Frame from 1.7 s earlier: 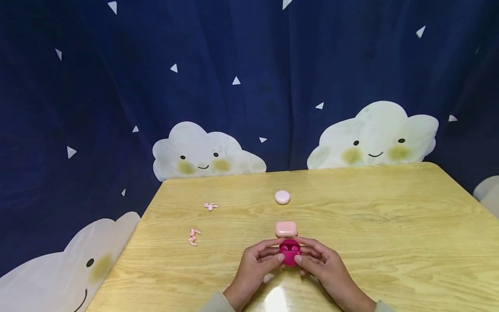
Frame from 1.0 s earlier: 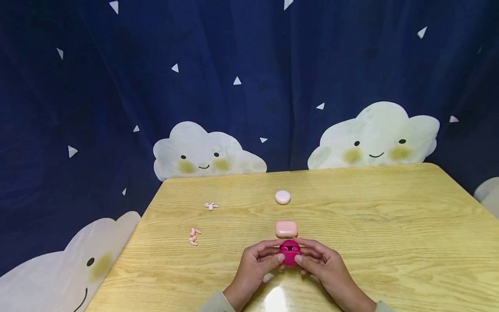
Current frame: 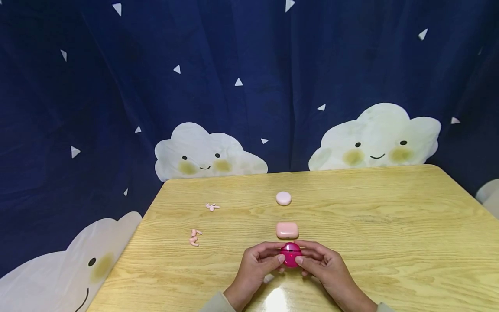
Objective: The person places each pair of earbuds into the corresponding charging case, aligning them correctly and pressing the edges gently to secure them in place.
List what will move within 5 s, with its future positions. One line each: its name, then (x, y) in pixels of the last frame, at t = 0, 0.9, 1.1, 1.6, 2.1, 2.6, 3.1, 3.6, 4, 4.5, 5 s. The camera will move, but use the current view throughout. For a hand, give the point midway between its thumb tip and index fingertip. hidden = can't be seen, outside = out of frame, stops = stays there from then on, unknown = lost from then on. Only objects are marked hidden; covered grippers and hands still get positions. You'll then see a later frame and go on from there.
round magenta earbud case: (292, 256) (291, 257) (290, 259) (291, 266) (291, 269) (291, 271) stops
left hand: (287, 251) (288, 253) (288, 254) (290, 260) stops
right hand: (298, 250) (297, 253) (297, 255) (296, 261) stops

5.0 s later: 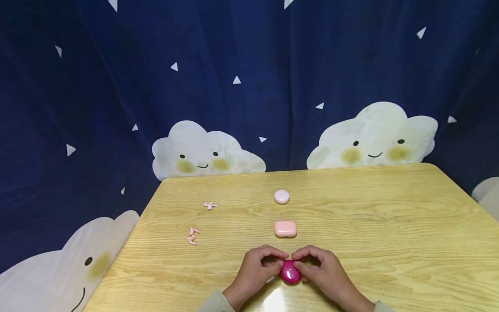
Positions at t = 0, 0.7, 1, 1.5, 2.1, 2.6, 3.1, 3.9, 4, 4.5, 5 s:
rectangular peach-pink earbud case: (285, 229) (285, 229) (285, 229) (285, 229) (285, 229) (285, 230) (285, 229) (283, 228) (283, 227) (283, 221) (284, 215)
left hand: (288, 260) (286, 254) (276, 242) (272, 224) (273, 227) (274, 229) (274, 229) (274, 228) (274, 227) (274, 220) (279, 213)
right hand: (294, 261) (299, 251) (302, 239) (302, 222) (301, 224) (300, 225) (300, 225) (293, 225) (292, 224) (292, 219) (294, 212)

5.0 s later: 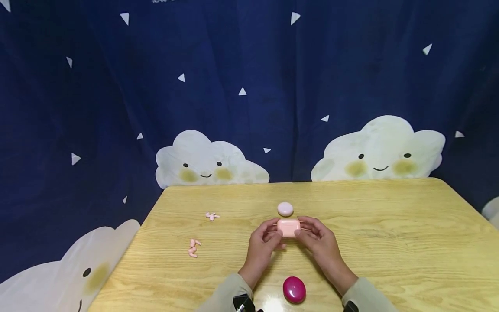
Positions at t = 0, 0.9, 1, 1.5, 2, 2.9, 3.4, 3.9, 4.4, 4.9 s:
left hand: (283, 226) (282, 224) (283, 224) (285, 231) (286, 229) (282, 224) (281, 223) (282, 223) (282, 223) (256, 223)

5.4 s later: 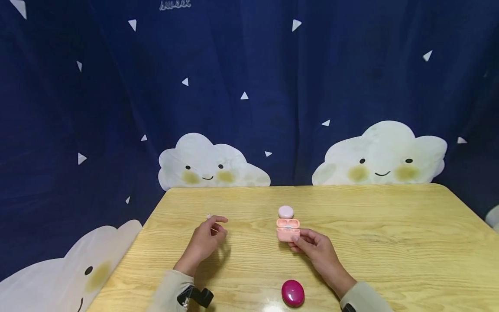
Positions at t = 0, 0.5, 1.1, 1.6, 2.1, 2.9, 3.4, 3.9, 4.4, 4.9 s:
peach-pink earbud: (193, 254) (193, 254) (193, 254) (193, 254) (194, 253) hidden hidden (203, 239) (214, 229) (232, 225)
left hand: (230, 226) (206, 232) (196, 249) (196, 252) (197, 253) (196, 253) (199, 254) (206, 240) (218, 232) (235, 227)

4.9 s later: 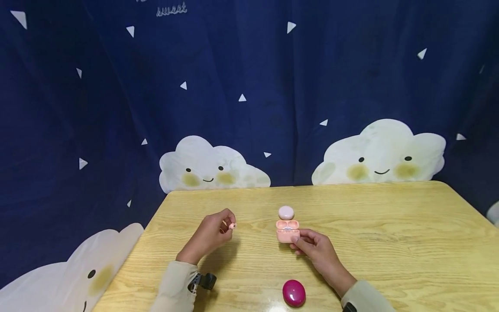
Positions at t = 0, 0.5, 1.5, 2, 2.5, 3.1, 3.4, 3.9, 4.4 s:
peach-pink earbud: (232, 226) (243, 221) (272, 216) (276, 220) (277, 222) (279, 226) (280, 227) (281, 228) (283, 230)
left hand: (235, 228) (246, 224) (278, 218) (280, 221) (282, 224) (283, 228) stops

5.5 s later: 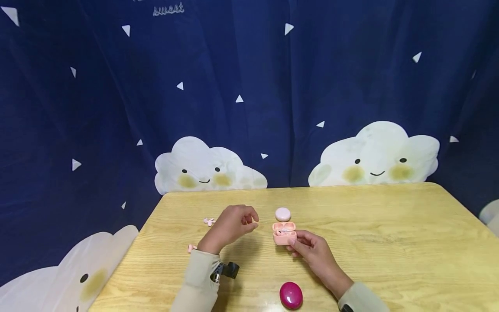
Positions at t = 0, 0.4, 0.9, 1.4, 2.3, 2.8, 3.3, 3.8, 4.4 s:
left hand: (259, 225) (235, 216) (211, 215) (198, 227) (194, 242) (191, 250) (193, 249) (192, 246) (196, 241)

